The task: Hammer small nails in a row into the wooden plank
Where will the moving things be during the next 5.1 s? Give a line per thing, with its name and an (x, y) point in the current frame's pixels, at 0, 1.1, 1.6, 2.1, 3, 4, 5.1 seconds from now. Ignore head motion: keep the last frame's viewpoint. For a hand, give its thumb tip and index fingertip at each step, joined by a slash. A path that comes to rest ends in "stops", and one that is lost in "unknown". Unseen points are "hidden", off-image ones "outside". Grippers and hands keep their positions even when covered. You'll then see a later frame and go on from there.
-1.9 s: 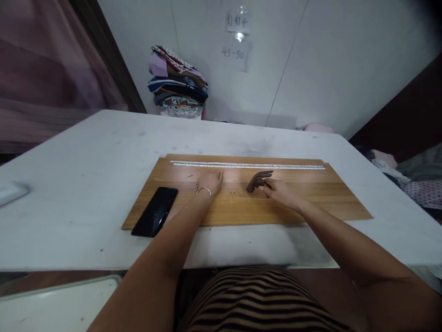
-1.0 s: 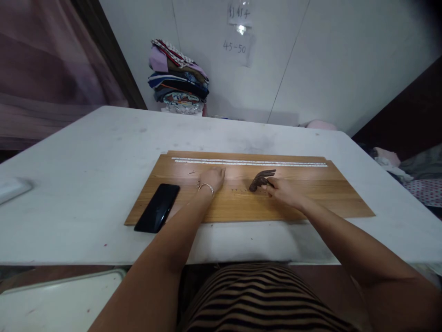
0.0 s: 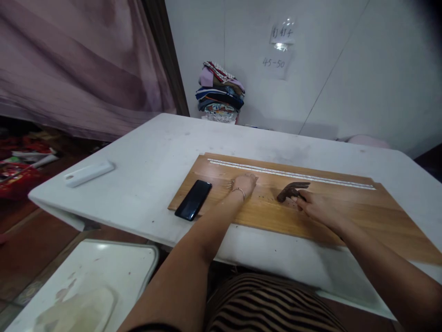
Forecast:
left hand: (256, 178)/(252, 181) (255, 191)/(254, 190) stops

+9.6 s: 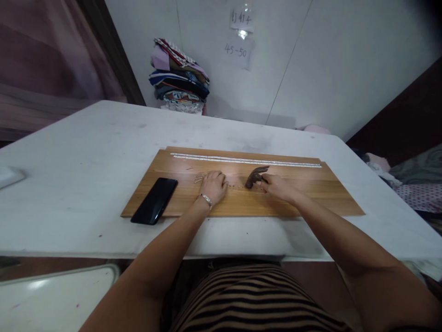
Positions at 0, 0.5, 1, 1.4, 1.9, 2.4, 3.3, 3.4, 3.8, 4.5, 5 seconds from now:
left hand: (226, 182)/(225, 181) (226, 183)/(225, 181) (226, 183)/(226, 181) (224, 181)/(226, 182) (224, 179)/(226, 181) (226, 179)/(224, 185) (192, 172)/(189, 170) (194, 172)/(189, 170) (189, 169)/(188, 168) (211, 174)/(212, 171) (220, 175)/(220, 177)

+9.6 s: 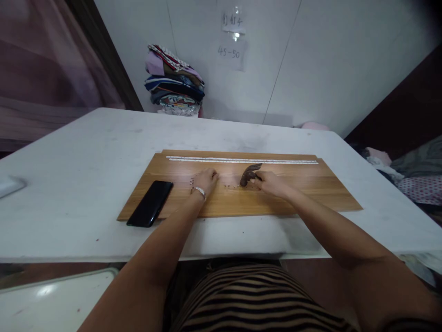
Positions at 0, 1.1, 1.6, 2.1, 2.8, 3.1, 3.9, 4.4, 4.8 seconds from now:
claw hammer with black and yellow handle: (251, 174) (259, 169) stops
small metal nail: hidden hidden hidden hidden (236, 175) (243, 179) (246, 183) stops
left hand: (217, 174)/(216, 176) (217, 176)/(217, 177) (216, 175)/(215, 177) (214, 174)/(213, 176) (236, 174)/(232, 178) (242, 180)/(241, 184) (246, 181)/(246, 185) stops
right hand: (251, 181)/(252, 184) (258, 179)/(253, 177) (260, 178)/(260, 175) (263, 174)/(259, 168) stops

